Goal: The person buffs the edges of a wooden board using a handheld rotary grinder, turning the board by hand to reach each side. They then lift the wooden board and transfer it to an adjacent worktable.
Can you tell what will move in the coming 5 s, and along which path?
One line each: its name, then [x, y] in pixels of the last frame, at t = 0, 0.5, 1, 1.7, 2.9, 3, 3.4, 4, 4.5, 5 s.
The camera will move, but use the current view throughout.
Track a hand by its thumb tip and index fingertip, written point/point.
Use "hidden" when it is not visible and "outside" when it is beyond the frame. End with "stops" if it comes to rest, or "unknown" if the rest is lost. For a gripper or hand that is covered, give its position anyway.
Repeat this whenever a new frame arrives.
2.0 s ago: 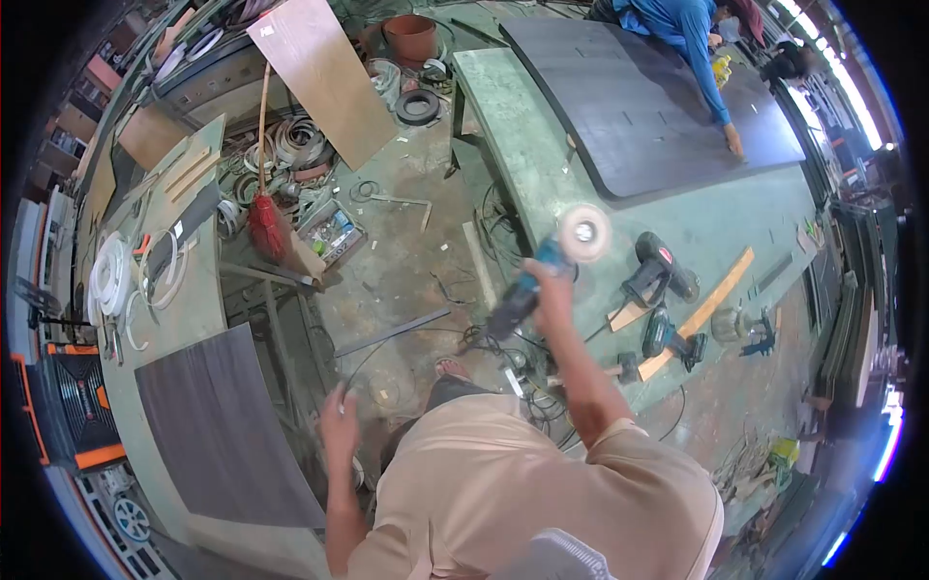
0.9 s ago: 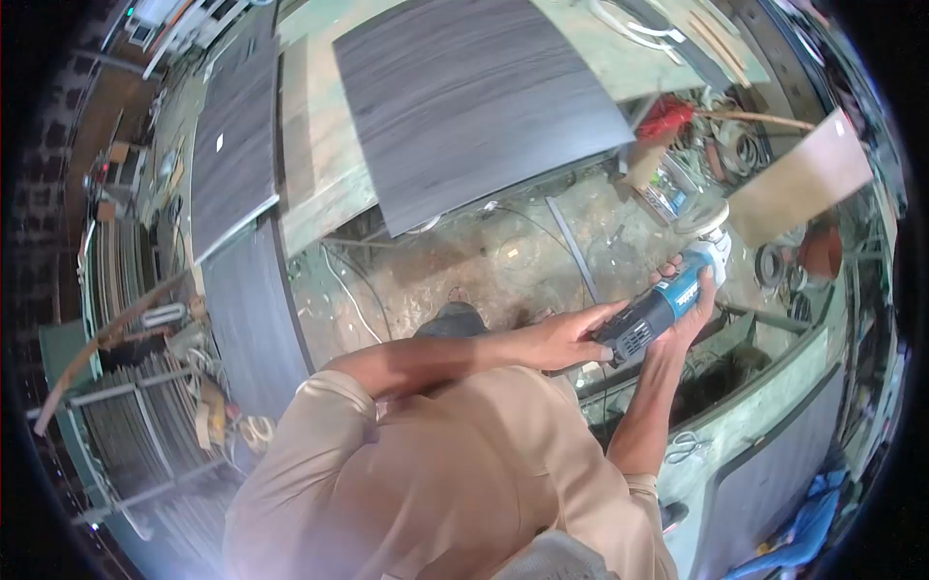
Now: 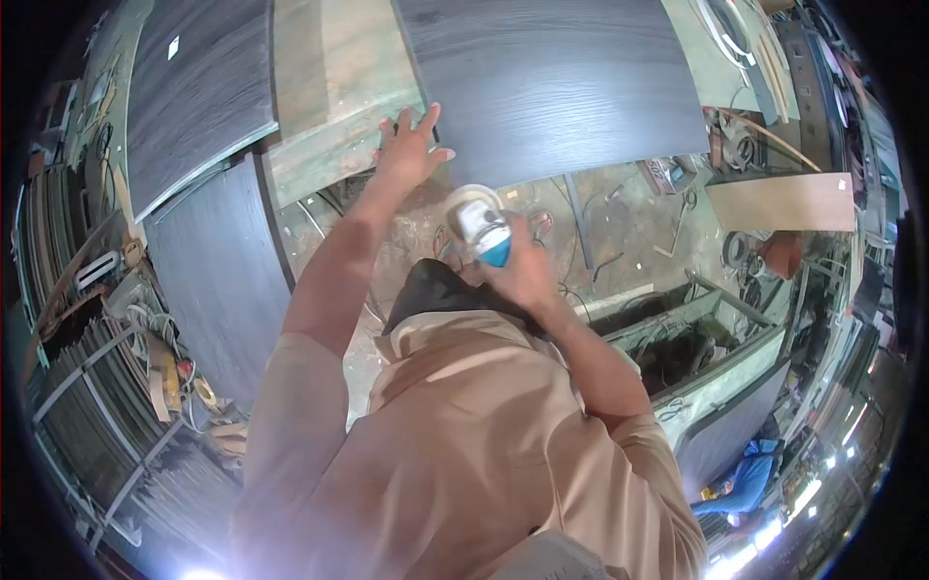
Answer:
blue and black angle grinder with buffing wheel: [493, 248] [601, 221] [622, 207] [689, 195] [736, 196] [729, 206] [575, 234] [493, 246] [515, 244] [599, 226]
right hand: [485, 264]/[511, 215] [574, 224]/[605, 201] [605, 217]/[631, 191] [675, 198]/[694, 185] [723, 189]/[737, 190] [717, 198]/[734, 197] [556, 242]/[586, 205] [481, 260]/[506, 213] [503, 253]/[533, 215] [572, 225]/[607, 200]

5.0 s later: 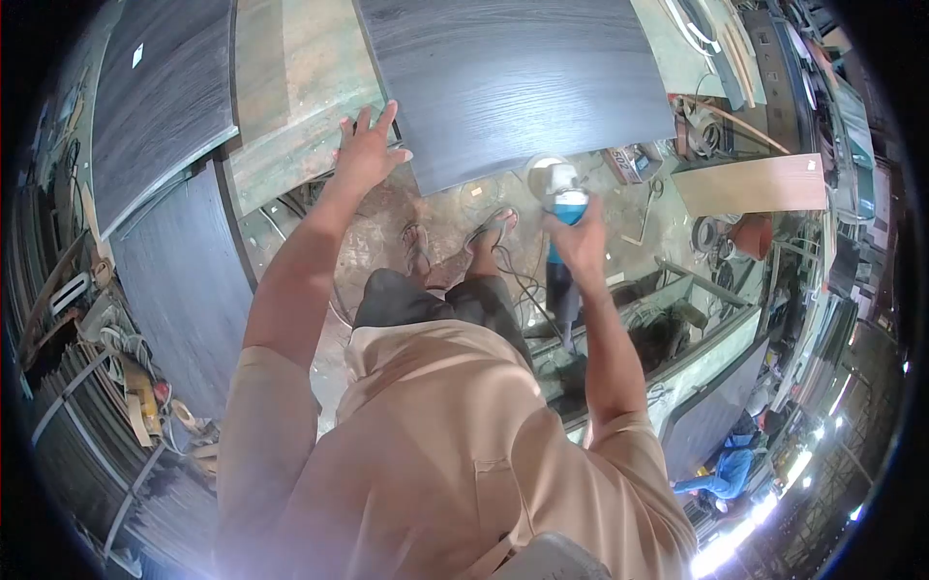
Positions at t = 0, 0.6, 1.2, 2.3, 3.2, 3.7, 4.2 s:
blue and black angle grinder with buffing wheel: [568, 215] [603, 197] [475, 239] [513, 227] [447, 249] [489, 235] [523, 228]
right hand: [540, 216]/[574, 189] [580, 198]/[610, 184] [462, 252]/[490, 209] [492, 237]/[524, 200] [438, 265]/[466, 216] [470, 246]/[501, 205] [494, 235]/[530, 200]

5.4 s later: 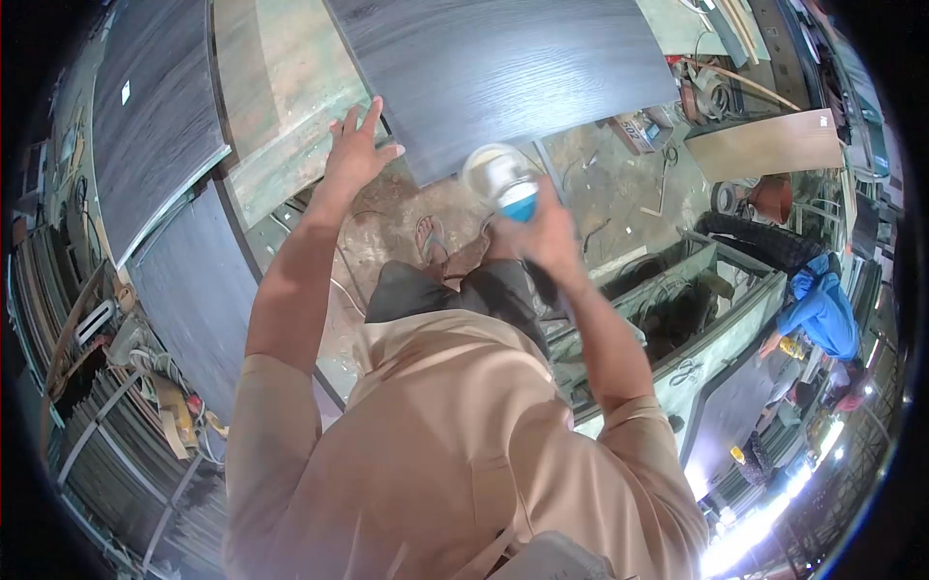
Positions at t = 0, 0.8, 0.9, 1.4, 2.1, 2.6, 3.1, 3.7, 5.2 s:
blue and black angle grinder with buffing wheel: [520, 204] [454, 234] [465, 229] [451, 238] [530, 198] [654, 152] [690, 139] [702, 132] [636, 150]
left hand: [399, 150]/[377, 99] [399, 150]/[378, 100] [399, 150]/[378, 99] [398, 150]/[382, 100] [430, 185]/[402, 119] [429, 185]/[401, 113] [424, 186]/[396, 109] [416, 189]/[391, 109] [427, 186]/[402, 108]
right hand: [503, 217]/[532, 177] [447, 250]/[468, 200] [454, 246]/[477, 196] [448, 252]/[471, 204] [527, 212]/[553, 170] [639, 157]/[660, 146] [674, 145]/[691, 130] [689, 136]/[706, 126] [625, 161]/[648, 142]

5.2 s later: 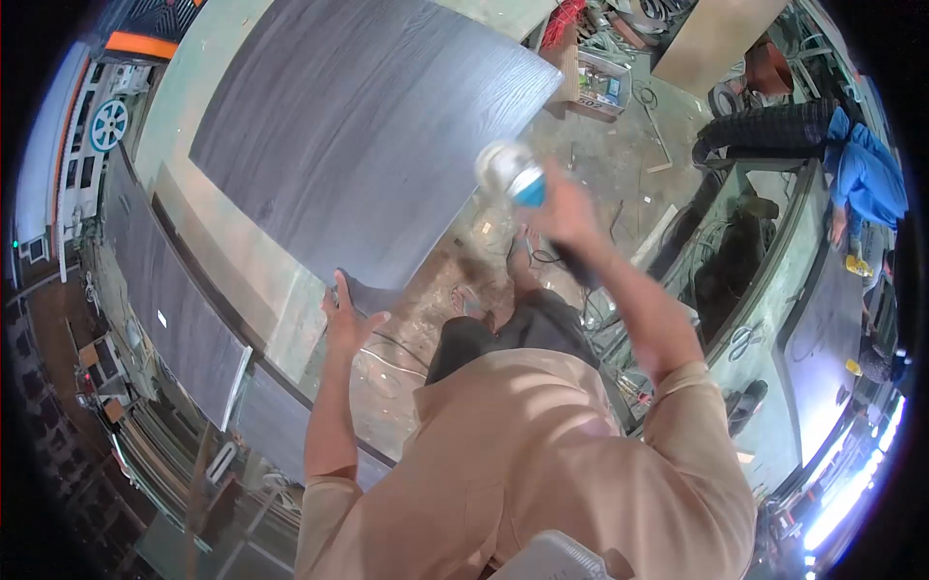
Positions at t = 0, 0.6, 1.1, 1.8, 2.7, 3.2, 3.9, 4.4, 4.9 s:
blue and black angle grinder with buffing wheel: [530, 188] [612, 100] [567, 205] [407, 355] [434, 330] [462, 294] [506, 226] [471, 270] [491, 248]
left hand: [386, 318]/[333, 272] [406, 299]/[368, 254] [450, 292]/[425, 246] [391, 378]/[356, 362] [385, 379]/[354, 365] [385, 362]/[357, 345] [388, 313]/[352, 282] [388, 314]/[351, 281] unknown
right hand: [521, 211]/[542, 166] [593, 120]/[614, 91] [542, 218]/[569, 173] [404, 367]/[403, 324] [424, 350]/[429, 303] [454, 316]/[462, 268] [496, 250]/[513, 203] [471, 288]/[484, 236] [489, 265]/[505, 218]

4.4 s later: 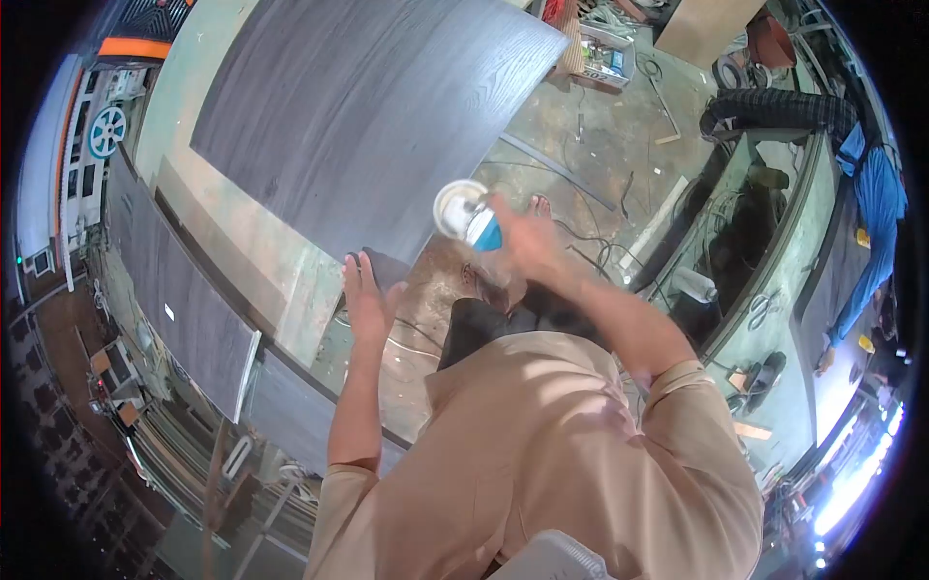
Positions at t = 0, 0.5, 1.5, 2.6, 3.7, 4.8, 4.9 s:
blue and black angle grinder with buffing wheel: [486, 233] [506, 210] [485, 240] [594, 95] [608, 64] [545, 155] [564, 125]
right hand: [487, 252]/[498, 199] [505, 227]/[519, 179] [486, 256]/[497, 204] [579, 117]/[597, 82] [597, 83]/[607, 49] [544, 173]/[556, 127] [556, 146]/[572, 106]

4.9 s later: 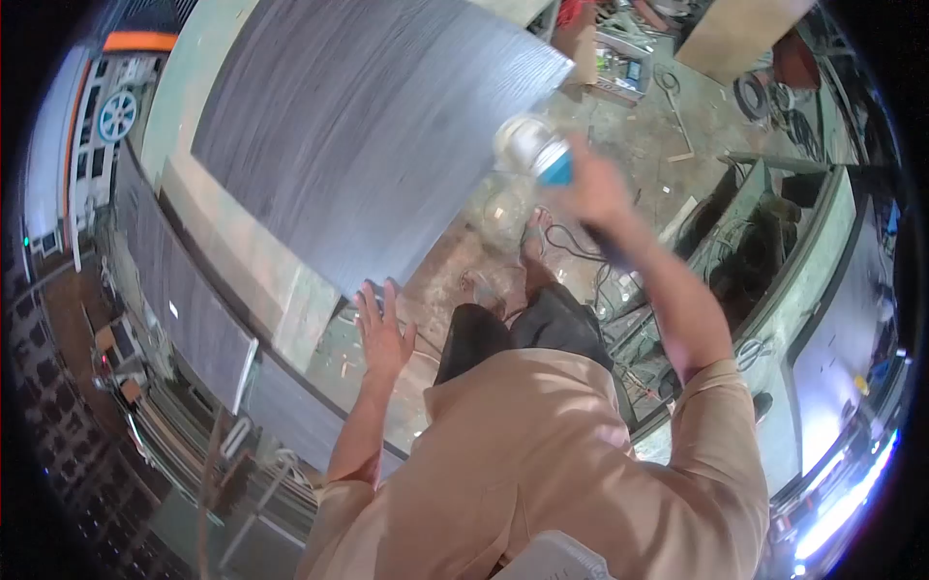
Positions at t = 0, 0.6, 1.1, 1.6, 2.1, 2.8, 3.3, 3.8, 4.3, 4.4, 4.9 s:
blue and black angle grinder with buffing wheel: [555, 167] [441, 299] [462, 275] [501, 234] [432, 309] [400, 353] [417, 335] [438, 312] [451, 295] [494, 243] [501, 227]
right hand: [544, 191]/[566, 145] [448, 312]/[448, 259] [457, 293]/[472, 242] [478, 256]/[503, 206] [432, 329]/[437, 282] [401, 365]/[399, 324] [411, 350]/[410, 305] [420, 332]/[433, 282] [447, 319]/[462, 266] [481, 268]/[505, 214] [504, 246]/[515, 189]

